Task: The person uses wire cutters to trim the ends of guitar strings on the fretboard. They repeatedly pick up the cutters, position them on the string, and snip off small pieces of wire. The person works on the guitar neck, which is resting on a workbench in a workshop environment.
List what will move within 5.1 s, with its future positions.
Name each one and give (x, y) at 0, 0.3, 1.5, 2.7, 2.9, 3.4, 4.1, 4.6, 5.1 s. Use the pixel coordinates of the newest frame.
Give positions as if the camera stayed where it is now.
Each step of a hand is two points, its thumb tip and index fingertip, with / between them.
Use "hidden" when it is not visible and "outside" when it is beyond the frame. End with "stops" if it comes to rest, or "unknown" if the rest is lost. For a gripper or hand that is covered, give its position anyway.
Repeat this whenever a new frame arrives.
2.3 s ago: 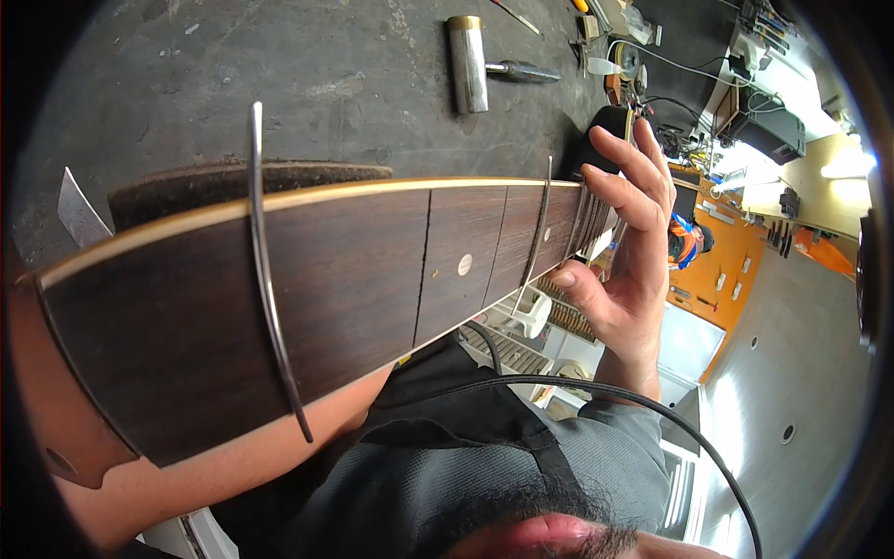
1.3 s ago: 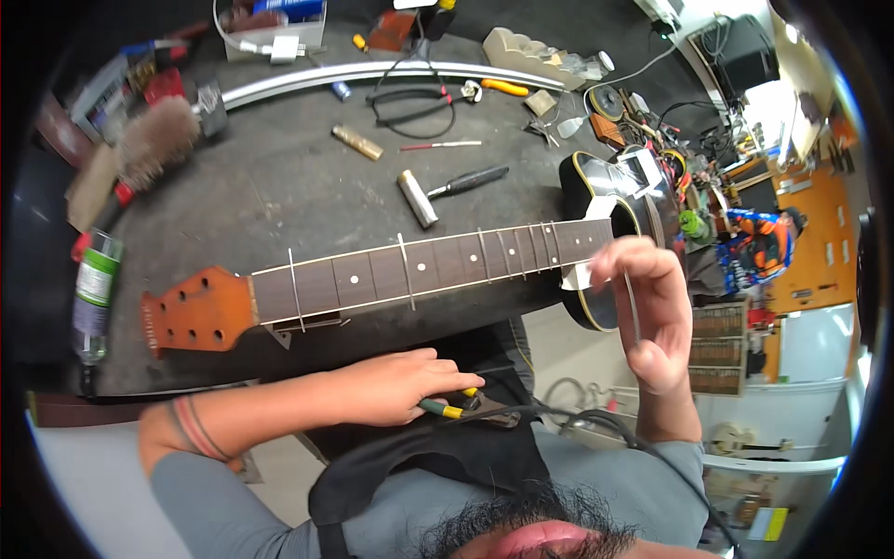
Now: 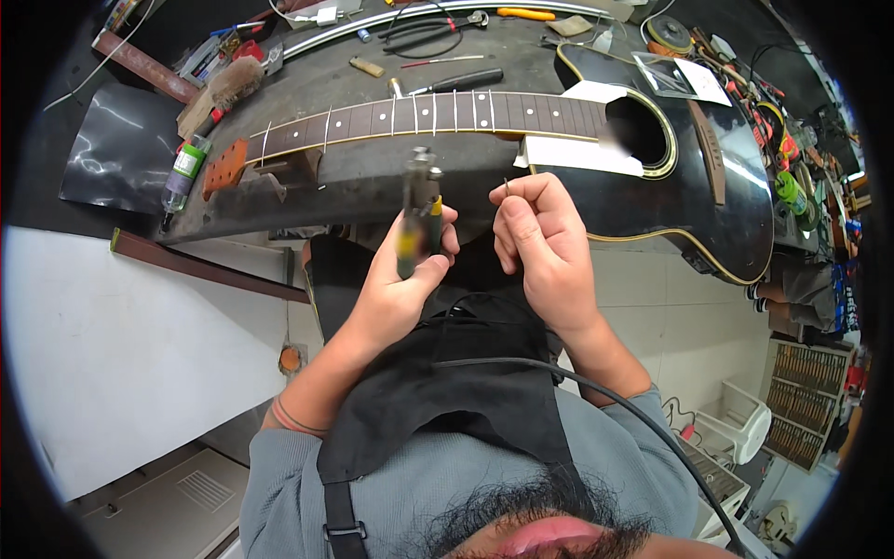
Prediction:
green and yellow handled wire cutters: (419, 210) (443, 239) (439, 234) (438, 240) (424, 225) (399, 208) (399, 208) (401, 183) (378, 142)
short piece of fret wire: (507, 189) (504, 193) (485, 185) (483, 188) (483, 184) (483, 183) (477, 189) (450, 221) (459, 222)
left hand: (444, 262)/(451, 215) (425, 273)/(441, 213) (406, 279)/(432, 208) (422, 268)/(430, 222) (427, 253)/(428, 237) (410, 239)/(415, 240) (410, 240)/(415, 241) (454, 233)/(440, 200) (445, 225)/(444, 174)
right hand: (508, 203)/(497, 200) (505, 202)/(496, 200) (489, 197)/(482, 185) (484, 199)/(480, 187) (486, 199)/(482, 189) (487, 193)/(474, 191) (489, 190)/(463, 198) (462, 226)/(460, 217) (464, 276)/(466, 180)

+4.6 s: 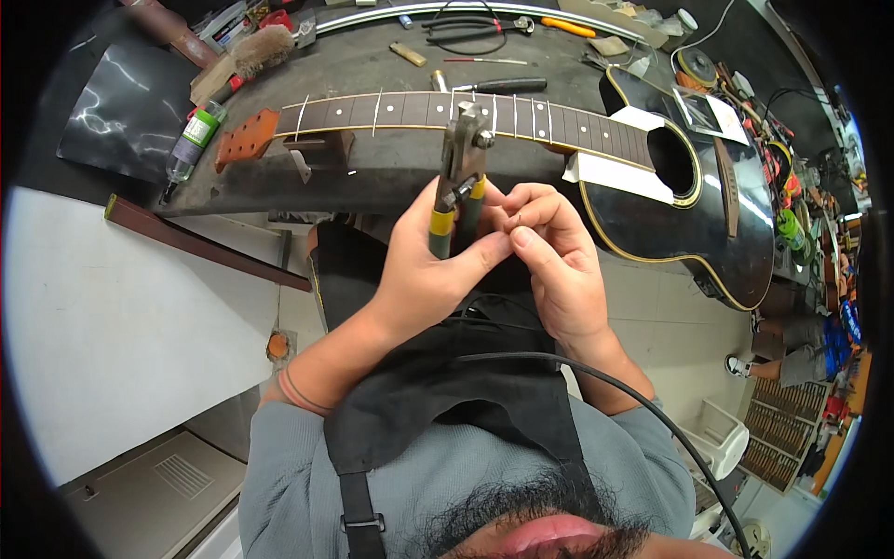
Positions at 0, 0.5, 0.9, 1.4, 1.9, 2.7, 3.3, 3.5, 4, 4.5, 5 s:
green and yellow handled wire cutters: (458, 182) (456, 137) (441, 127) (459, 292) (440, 271) hidden hidden hidden hidden hidden hidden
short piece of fret wire: (508, 228) (530, 232) (508, 232) (494, 118) (466, 122) (474, 121) (470, 123) stops
left hand: (508, 240)/(496, 204) (524, 234)/(517, 181) (496, 235)/(504, 186) (409, 285)/(451, 265) (389, 282)/(441, 252) unknown
right hand: (520, 234)/(518, 225) (519, 284)/(543, 192) (500, 279)/(517, 185) (505, 147)/(497, 75) (474, 150)/(464, 88) (464, 158)/(479, 92) (462, 159)/(474, 93) (463, 159)/(470, 93) (457, 161)/(469, 94) stops

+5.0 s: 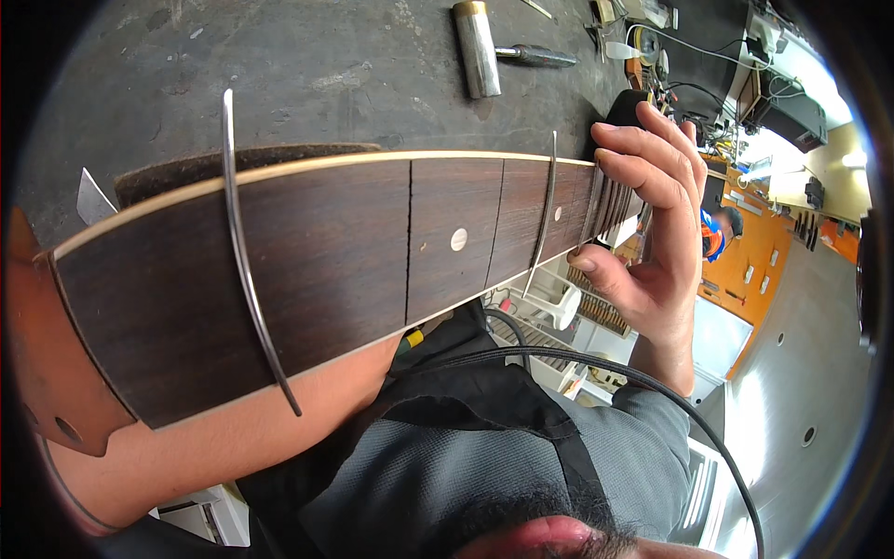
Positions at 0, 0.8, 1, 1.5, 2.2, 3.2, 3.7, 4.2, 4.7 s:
green and yellow handled wire cutters: hidden (423, 320) (427, 320) (464, 319) (458, 304) (422, 265) (428, 268) (433, 268) (454, 250)
short piece of fret wire: (590, 207) (587, 209) hidden hidden hidden hidden hidden hidden (608, 221)
right hand: (556, 263)/(602, 153) (586, 246)/(604, 168) (578, 242)/(585, 206) (555, 249)/(575, 207) (562, 226)/(572, 197) (525, 256)/(567, 205) (527, 256)/(575, 208) (543, 254)/(575, 207) (599, 243)/(633, 213)

